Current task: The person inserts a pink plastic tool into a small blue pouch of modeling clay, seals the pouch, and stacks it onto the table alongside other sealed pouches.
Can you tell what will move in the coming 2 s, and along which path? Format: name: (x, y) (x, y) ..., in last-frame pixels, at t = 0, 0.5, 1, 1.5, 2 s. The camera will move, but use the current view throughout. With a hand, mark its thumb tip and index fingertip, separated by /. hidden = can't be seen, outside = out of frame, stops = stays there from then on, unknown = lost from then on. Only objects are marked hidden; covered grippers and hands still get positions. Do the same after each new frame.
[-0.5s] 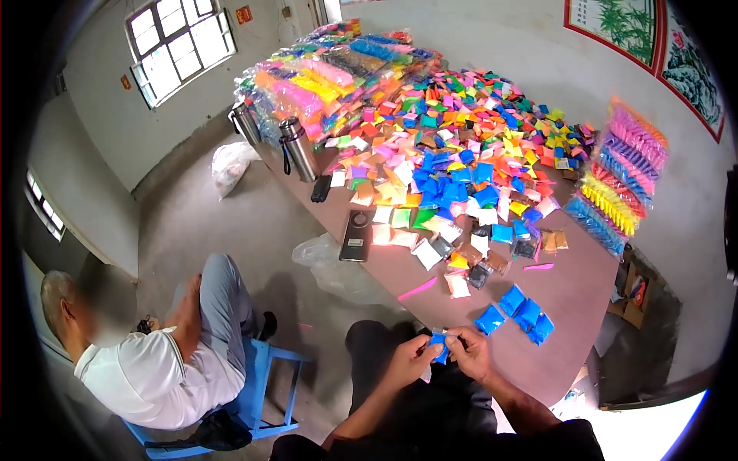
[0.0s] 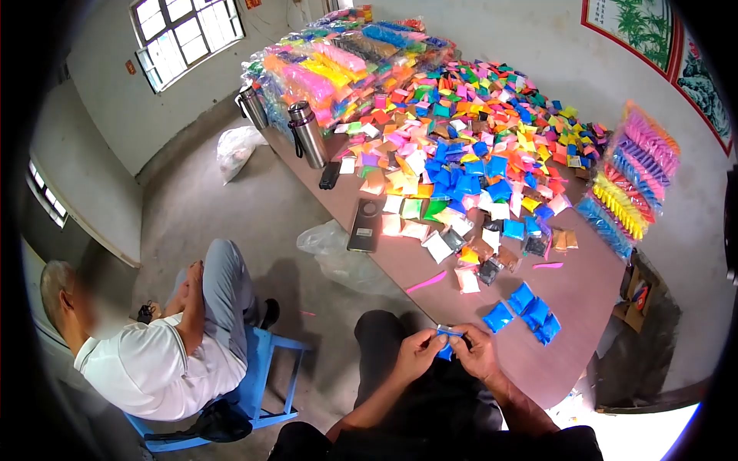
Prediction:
small blue clay pouch: (445, 345) (443, 343) (435, 331) (448, 339) (448, 342)
left hand: (443, 339)/(443, 342) (440, 336)/(442, 335) (441, 335)/(437, 330) (450, 346)/(444, 325) (444, 342)/(443, 333)

